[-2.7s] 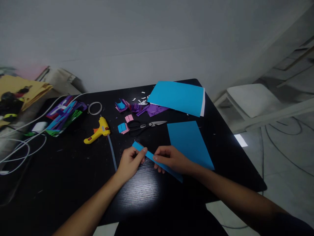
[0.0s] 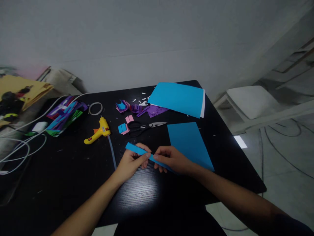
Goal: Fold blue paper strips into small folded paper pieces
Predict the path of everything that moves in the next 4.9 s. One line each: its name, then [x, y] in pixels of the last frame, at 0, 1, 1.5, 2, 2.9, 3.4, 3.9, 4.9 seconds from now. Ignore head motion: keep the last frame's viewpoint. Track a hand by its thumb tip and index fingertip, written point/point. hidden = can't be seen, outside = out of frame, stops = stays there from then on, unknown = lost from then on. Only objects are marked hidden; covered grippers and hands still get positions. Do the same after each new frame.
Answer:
folded blue paper strip: [150, 157] [149, 156] [147, 156] [144, 156] [138, 155] [133, 156] [131, 154] [133, 150]
left hand: [152, 154]/[150, 153] [153, 159]/[151, 153] [155, 161]/[152, 156] [156, 162]/[153, 157] [153, 159]/[151, 154] [155, 161]/[154, 155] [152, 157]/[150, 152] [151, 155]/[150, 149]
right hand: [152, 157]/[155, 161] [152, 156]/[155, 162] [152, 158]/[155, 163] [152, 158]/[155, 163] [153, 155]/[155, 159] [153, 156]/[156, 160] [154, 151]/[158, 156] [155, 151]/[158, 156]

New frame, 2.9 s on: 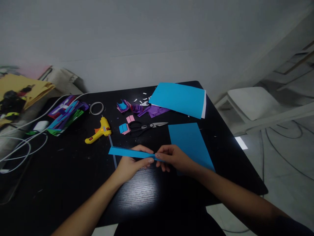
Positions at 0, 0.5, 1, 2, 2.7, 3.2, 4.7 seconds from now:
folded blue paper strip: [138, 155] [133, 157] [131, 154] [133, 150] [139, 151] [141, 154] [145, 153]

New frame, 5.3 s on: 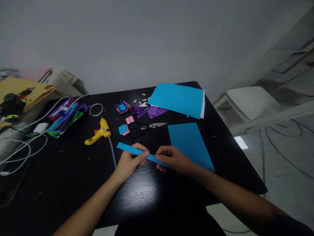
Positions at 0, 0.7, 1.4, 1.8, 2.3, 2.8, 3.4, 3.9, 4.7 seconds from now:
folded blue paper strip: [145, 155] [145, 157] [145, 156] [145, 155] [146, 154] [146, 155] [148, 151] [148, 152] [149, 162]
left hand: [150, 152]/[147, 153] [152, 153]/[148, 155] [150, 151]/[148, 154] [149, 150]/[144, 157] [133, 141]/[130, 153] [143, 146]/[138, 158] [148, 149]/[147, 146] [148, 149]/[145, 154] [150, 150]/[146, 157]
right hand: [153, 156]/[157, 161] [153, 158]/[156, 162] [153, 157]/[156, 161] [152, 156]/[156, 161] [153, 156]/[156, 160] [153, 155]/[157, 160] [153, 159]/[150, 154] [152, 162]/[157, 159] [154, 165]/[147, 163]

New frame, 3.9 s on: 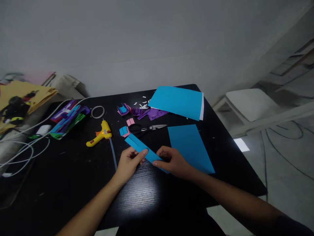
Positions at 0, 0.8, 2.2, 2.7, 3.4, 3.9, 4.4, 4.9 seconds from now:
folded blue paper strip: [148, 153] [149, 164] [133, 149] [158, 158] [157, 154] [159, 153] stops
left hand: [148, 150]/[145, 155] [150, 152]/[147, 159] [135, 151]/[140, 155] [156, 165]/[155, 168] [155, 159]/[155, 163] [154, 162]/[157, 159] [154, 164]/[155, 152] [155, 167]/[155, 152]
right hand: [152, 164]/[157, 161] [155, 167]/[147, 165] [152, 170]/[141, 166] [156, 157]/[151, 150] [156, 159]/[154, 153] [157, 149]/[157, 154] stops

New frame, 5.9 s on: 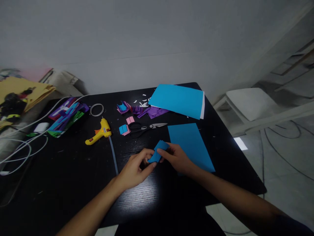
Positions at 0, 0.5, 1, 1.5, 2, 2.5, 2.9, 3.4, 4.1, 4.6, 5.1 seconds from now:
folded blue paper strip: [158, 152] [159, 154] [159, 155] [159, 156] [159, 155] [159, 153] [158, 155] [157, 155] [155, 165] stops
left hand: [154, 163]/[156, 157] [154, 161]/[157, 161] [154, 161]/[153, 165] [154, 161]/[153, 164] [154, 161]/[153, 165] [152, 158]/[151, 158] [154, 160]/[155, 154] [153, 159]/[152, 148] [151, 156]/[152, 151] stops

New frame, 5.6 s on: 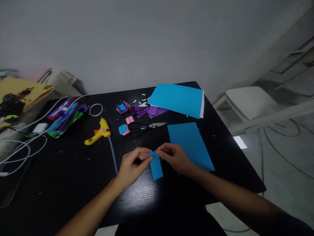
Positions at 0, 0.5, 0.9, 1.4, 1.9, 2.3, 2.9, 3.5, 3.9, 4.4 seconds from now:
folded blue paper strip: [156, 165] [156, 166] [156, 166] [157, 166] [158, 166] [160, 165] [161, 165] stops
left hand: [152, 157]/[152, 153] [151, 157]/[151, 152] [152, 156]/[152, 152] [152, 156]/[152, 152] [152, 157]/[153, 151] [153, 160]/[155, 153] [154, 161]/[155, 152] [156, 162]/[156, 153] stops

